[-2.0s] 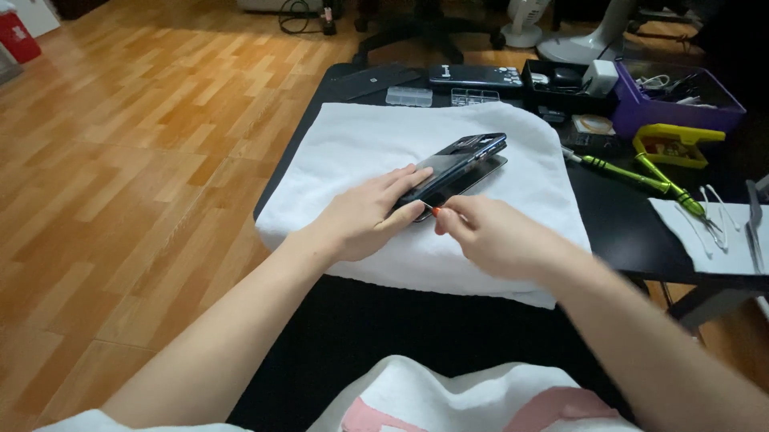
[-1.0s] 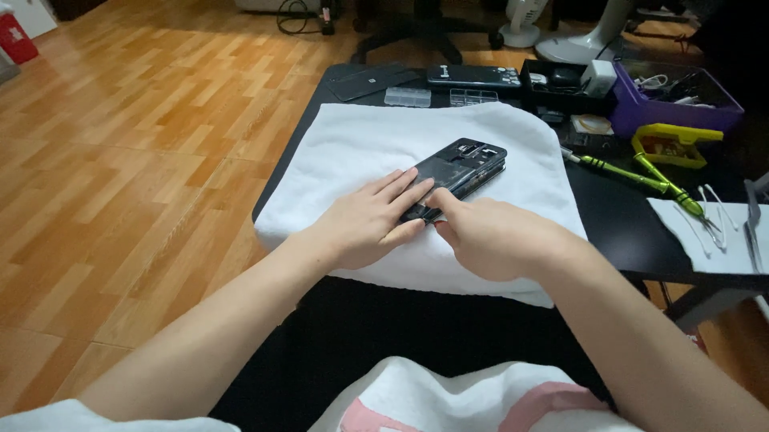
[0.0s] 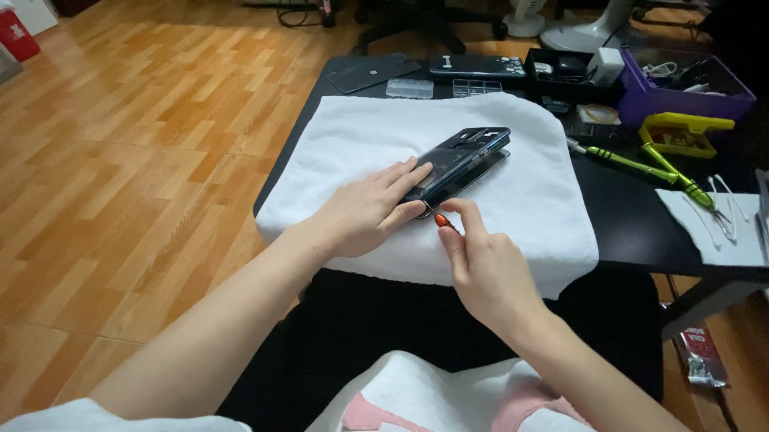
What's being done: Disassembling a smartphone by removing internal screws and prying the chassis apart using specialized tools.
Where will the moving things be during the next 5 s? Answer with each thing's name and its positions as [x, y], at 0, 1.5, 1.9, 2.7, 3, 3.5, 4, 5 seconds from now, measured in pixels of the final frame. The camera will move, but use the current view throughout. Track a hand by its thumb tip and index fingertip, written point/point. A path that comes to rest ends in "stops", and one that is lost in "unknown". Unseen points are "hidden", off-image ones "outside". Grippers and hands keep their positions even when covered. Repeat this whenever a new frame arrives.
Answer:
red precision screwdriver: [445, 223] [453, 215] [489, 201] [549, 177] stops
black phone back frame: [454, 161] [454, 164] [448, 165] [451, 166] [454, 165] [457, 144] [458, 149] [454, 151]
smartphone body with battery: [464, 179] [460, 191] [456, 188] [457, 186] [460, 186] [461, 155] [460, 164] [446, 174]
left hand: [425, 202]/[428, 168] [428, 202]/[427, 172] [418, 199]/[420, 170] [465, 193]/[435, 163] [462, 193]/[454, 145] [446, 156]/[452, 140] [447, 165]/[447, 146] [516, 154]/[488, 114]
right hand: [445, 229]/[443, 211] [460, 219]/[442, 170] [502, 206]/[509, 150] [481, 194]/[475, 184] [485, 181]/[494, 175] [481, 136]/[475, 141] [471, 154]/[479, 149] [470, 166]/[514, 117]

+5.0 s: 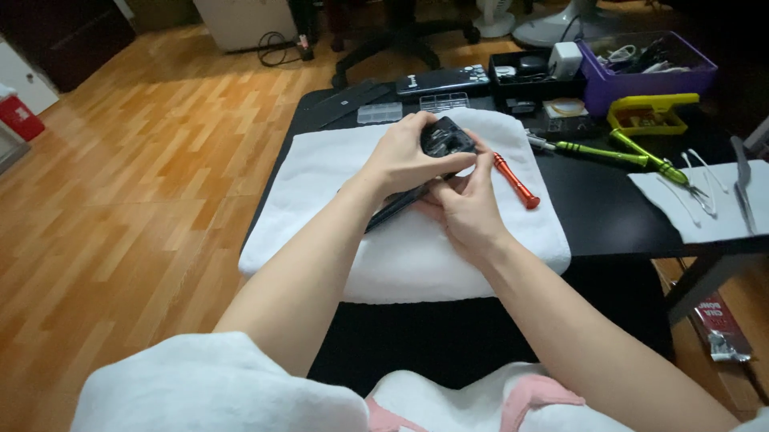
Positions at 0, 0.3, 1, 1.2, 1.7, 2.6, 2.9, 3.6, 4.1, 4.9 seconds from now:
black phone back frame: [417, 170] [416, 171] [421, 168] [425, 166] [449, 164] [427, 172] [425, 173] [425, 169] [429, 160] [316, 134]
smartphone body with battery: [413, 193] [413, 193] [424, 185] [432, 180] [446, 175] [428, 186] [428, 186] [426, 185] [426, 185] [431, 169]
left hand: [473, 165]/[445, 130] [473, 160]/[446, 123] [476, 113]/[457, 117] [493, 117]/[453, 122] [485, 127]/[469, 131] [494, 157]/[477, 133] [497, 151]/[472, 132] [502, 164]/[475, 129] [459, 176]/[446, 115] [269, 87]/[326, 92]
right hand: [434, 182]/[468, 129] [435, 181]/[464, 135] [440, 183]/[476, 132] [446, 177]/[484, 133] [446, 177]/[483, 135] [443, 179]/[480, 142] [440, 179]/[475, 142] [443, 181]/[478, 148] [452, 178]/[492, 144] [455, 174]/[495, 157]

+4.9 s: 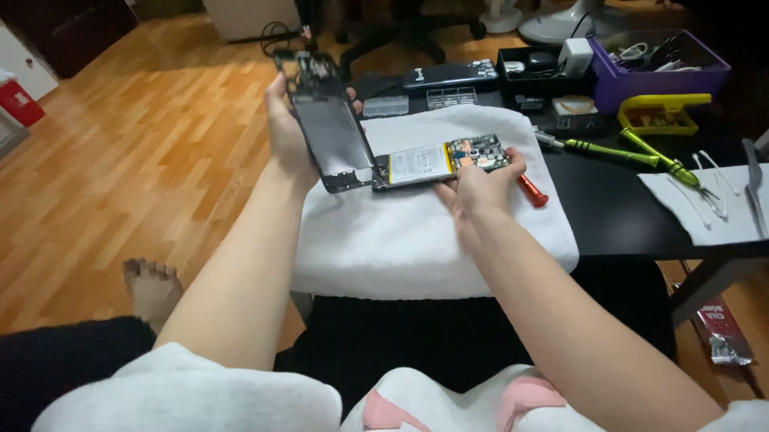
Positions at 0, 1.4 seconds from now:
black phone back frame: [324, 122] [386, 172]
smartphone body with battery: [440, 162] [417, 147]
left hand: [278, 72]/[337, 79] [315, 126]/[299, 114]
right hand: [465, 168]/[507, 151] [446, 166]/[429, 164]

